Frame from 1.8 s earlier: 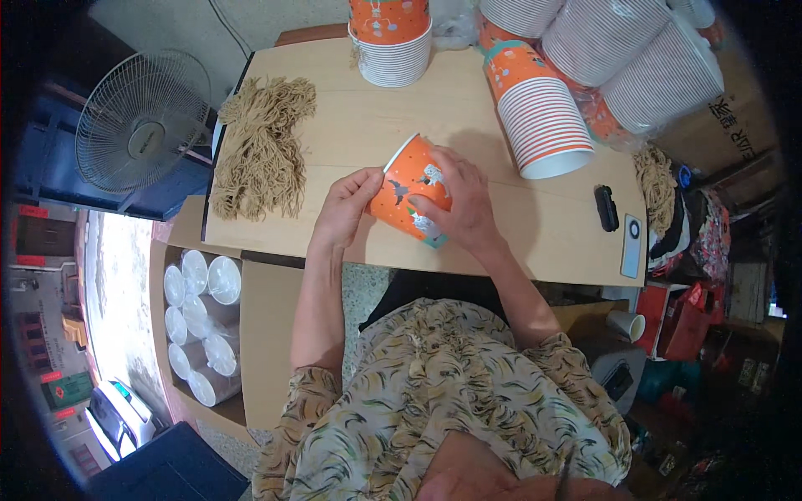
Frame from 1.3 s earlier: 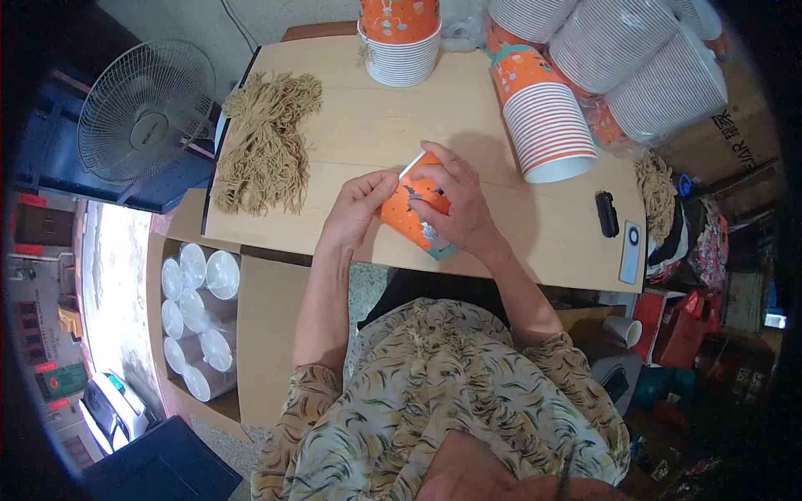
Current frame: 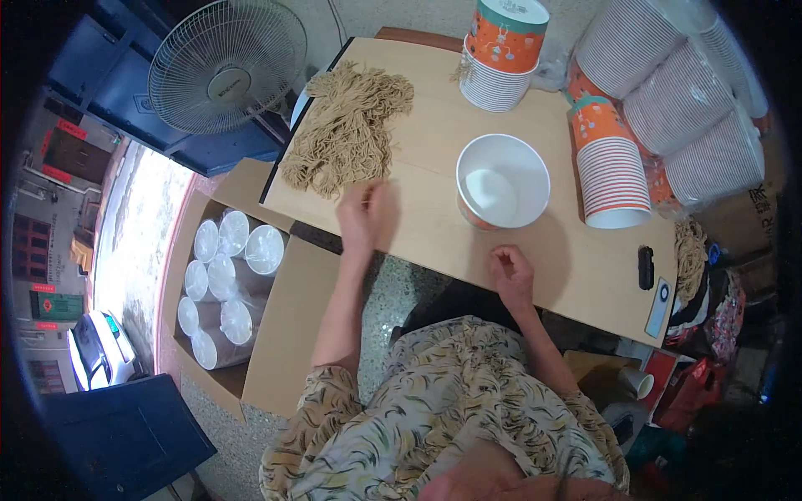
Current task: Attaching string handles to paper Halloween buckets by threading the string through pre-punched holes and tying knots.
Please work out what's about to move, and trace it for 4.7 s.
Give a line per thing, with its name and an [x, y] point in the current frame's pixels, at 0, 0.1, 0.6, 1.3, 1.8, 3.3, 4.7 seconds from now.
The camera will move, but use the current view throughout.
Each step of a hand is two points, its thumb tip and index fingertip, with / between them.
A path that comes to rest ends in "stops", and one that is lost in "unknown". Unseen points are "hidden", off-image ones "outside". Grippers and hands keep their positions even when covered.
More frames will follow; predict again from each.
orange Halloween paper bucket: [503, 182] [503, 182] [503, 182] [503, 182] [503, 182] [496, 224] [495, 193]
piece of tan twine: hidden hidden [369, 217] [481, 283] [485, 281] [482, 290] [503, 275]
left hand: [395, 194]/[391, 187] [359, 189]/[354, 187] [375, 219]/[375, 221] [474, 288]/[469, 289] [476, 267]/[477, 275] [457, 267]/[469, 253] [488, 245]/[500, 236]
right hand: [493, 259]/[496, 254] [491, 262]/[494, 258] [482, 265]/[481, 257] [485, 294]/[488, 291] [498, 276]/[496, 275] [491, 256]/[495, 256] [521, 250]/[521, 241]

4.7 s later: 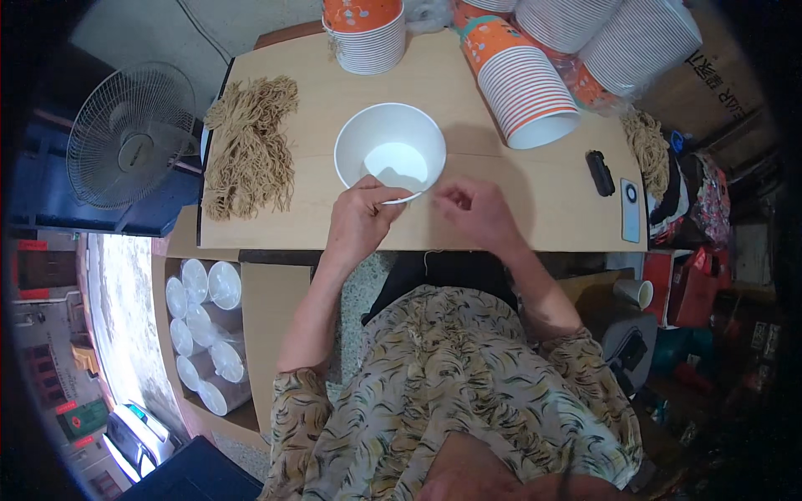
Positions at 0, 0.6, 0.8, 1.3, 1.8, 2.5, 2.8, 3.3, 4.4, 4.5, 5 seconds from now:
orange Halloween paper bucket: [390, 153] [388, 150] [375, 144] stops
piece of tan twine: [429, 232] [423, 229] [427, 231] [421, 192] [431, 178] [430, 176] [424, 177] [416, 180] [408, 188] stops
left hand: [399, 208]/[408, 194] [399, 206]/[407, 190] [384, 198]/[391, 185] [421, 178]/[432, 185] [423, 173]/[421, 196] [415, 183]/[422, 190] [411, 190]/[420, 181] [406, 192]/[412, 182] [401, 194]/[398, 187] [398, 191]/[399, 186] [403, 188]/[403, 182]
right hand: [437, 200]/[436, 190] [419, 212]/[417, 213] [431, 232]/[433, 234] [427, 198]/[430, 196] [446, 172]/[442, 173] [444, 168]/[443, 171] [429, 170]/[428, 173] [420, 170]/[422, 177] [410, 180]/[416, 188] [412, 175]/[416, 183] [420, 194]/[419, 182]

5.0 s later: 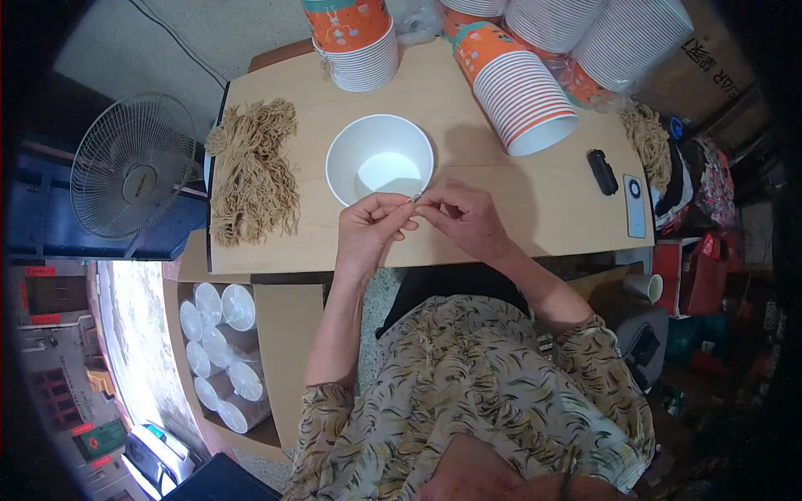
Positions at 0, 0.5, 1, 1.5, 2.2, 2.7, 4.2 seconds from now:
piece of tan twine: [416, 204] [419, 206] [424, 210] [423, 209] [426, 224] [425, 218] [445, 222]
left hand: [408, 208]/[408, 201] [410, 207]/[413, 201] [417, 213]/[419, 208] [416, 215]/[418, 209] [420, 228]/[419, 222] [418, 221]/[417, 215] [418, 229]/[419, 222]
right hand: [425, 212]/[425, 200] [424, 208]/[425, 209] [430, 202]/[428, 212] [429, 206]/[422, 208] [429, 227]/[430, 225] [433, 210]/[425, 213] [465, 223]/[471, 223]

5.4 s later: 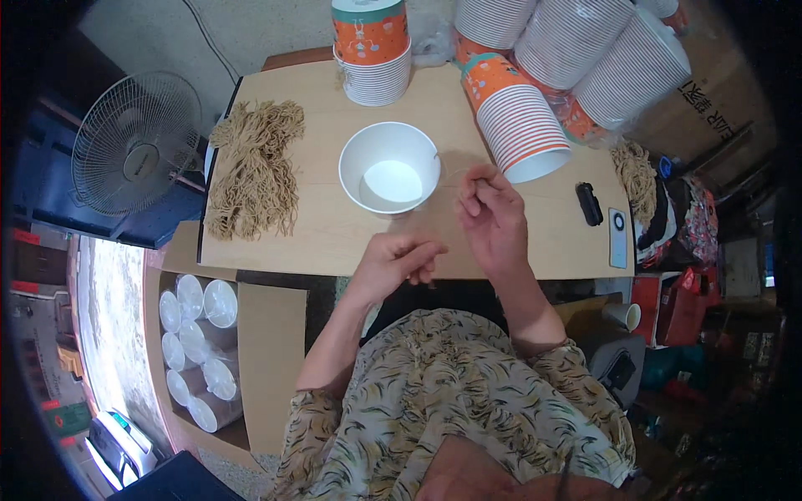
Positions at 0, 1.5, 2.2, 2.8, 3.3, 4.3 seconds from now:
orange Halloween paper bucket: [390, 169] [385, 158] [401, 201] [405, 204] [402, 193] [376, 183]
piece of tan twine: [444, 188] [422, 193] [422, 193] [420, 194] [424, 185] [398, 181]
left hand: [431, 245]/[440, 245] [350, 199]/[354, 183] [373, 253]/[377, 239] [375, 255]/[378, 240] [377, 247]/[380, 236] [378, 232]/[379, 216]
right hand: [482, 186]/[472, 172] [429, 235]/[431, 235] [407, 239]/[412, 235] [407, 241]/[413, 239] [405, 244]/[411, 240] [406, 259]/[408, 253]

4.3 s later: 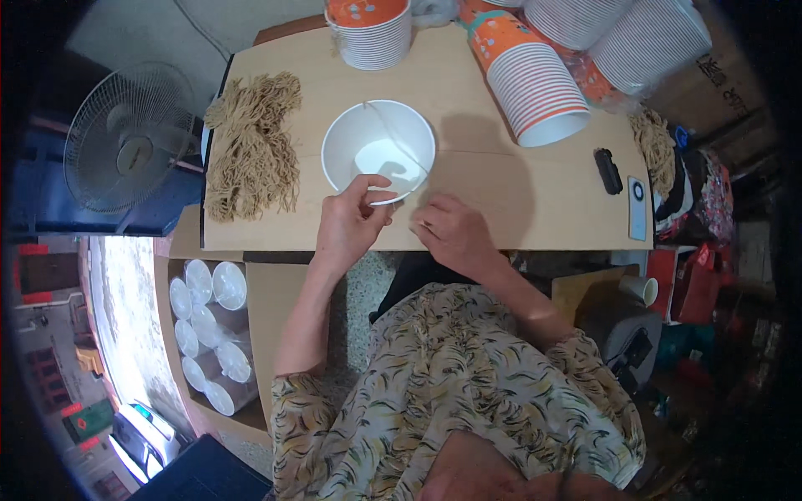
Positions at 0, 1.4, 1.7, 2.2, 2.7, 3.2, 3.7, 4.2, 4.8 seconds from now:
piece of tan twine: [403, 148] [416, 150] [419, 148] [420, 145] [412, 146] [393, 136] [406, 137] [412, 135] [406, 131]
left hand: [384, 204]/[385, 187] [395, 208]/[401, 195] [401, 207]/[405, 194] [401, 206]/[406, 194] [394, 203]/[401, 189] [391, 190]/[405, 188] [386, 191]/[391, 204] [384, 190]/[392, 202] [382, 192]/[394, 196]
right hand: [415, 233]/[418, 225] [420, 222]/[428, 210] [411, 219]/[418, 210] [413, 218]/[418, 209] [435, 200]/[440, 194] [399, 190]/[406, 186] [410, 181]/[414, 188] [409, 185]/[409, 187] [406, 174]/[411, 178]

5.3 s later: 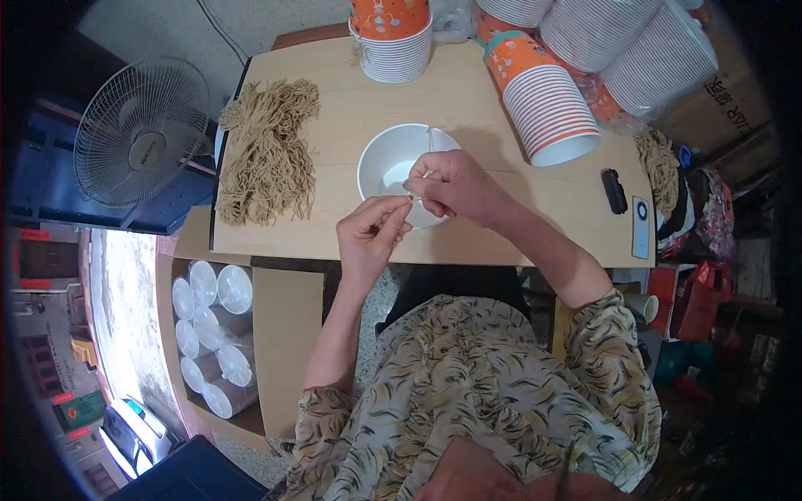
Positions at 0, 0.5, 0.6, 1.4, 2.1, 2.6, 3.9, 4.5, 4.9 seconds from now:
orange Halloween paper bucket: [406, 170] [411, 168] [411, 169] [411, 172] [416, 172] [415, 171] [415, 170] [422, 166] [422, 165]
piece of tan twine: [429, 169] [424, 181] [423, 182] [435, 159] [436, 164] [437, 164] [437, 163] [444, 159] [444, 156]
right hand: [410, 185]/[416, 191] [405, 195]/[414, 203] [405, 194]/[414, 203] [426, 208]/[424, 199] [424, 207]/[425, 204] [423, 209]/[425, 203] [423, 204]/[424, 205] [421, 202]/[421, 204] [418, 187]/[418, 198]

